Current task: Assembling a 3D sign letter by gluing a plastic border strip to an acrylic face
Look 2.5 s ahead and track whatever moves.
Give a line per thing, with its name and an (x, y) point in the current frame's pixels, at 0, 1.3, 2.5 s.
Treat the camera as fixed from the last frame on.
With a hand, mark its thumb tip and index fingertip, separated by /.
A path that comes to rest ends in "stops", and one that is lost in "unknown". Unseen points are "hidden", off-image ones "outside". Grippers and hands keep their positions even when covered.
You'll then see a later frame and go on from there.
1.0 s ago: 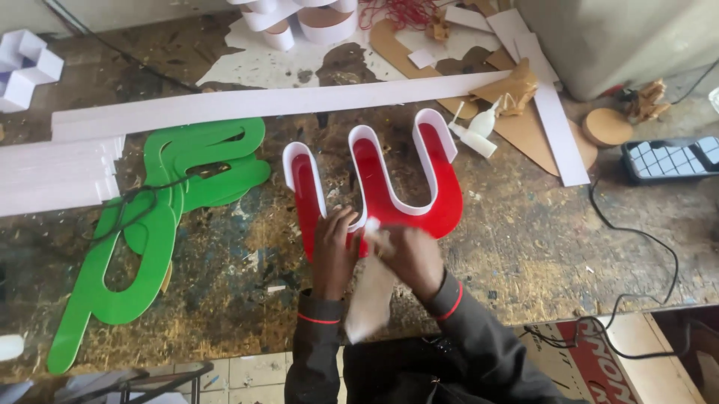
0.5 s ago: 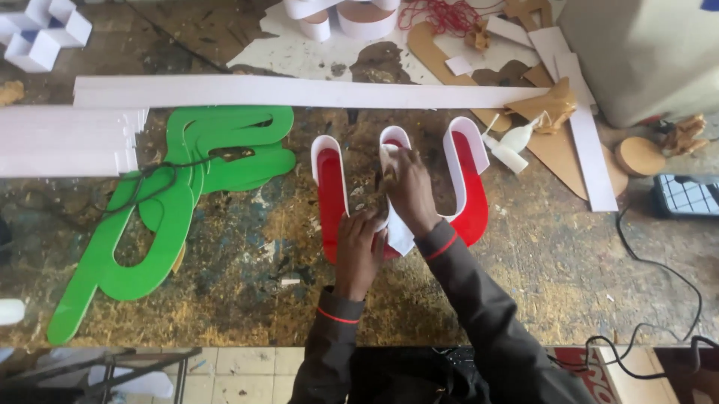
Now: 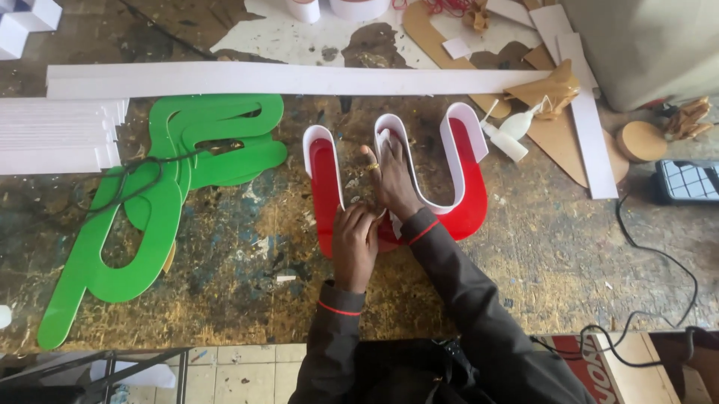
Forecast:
white wiping cloth: (392, 196) (395, 197) (421, 273)
right hand: (357, 159)/(373, 147) (387, 154)/(381, 139) (432, 232)/(433, 222)

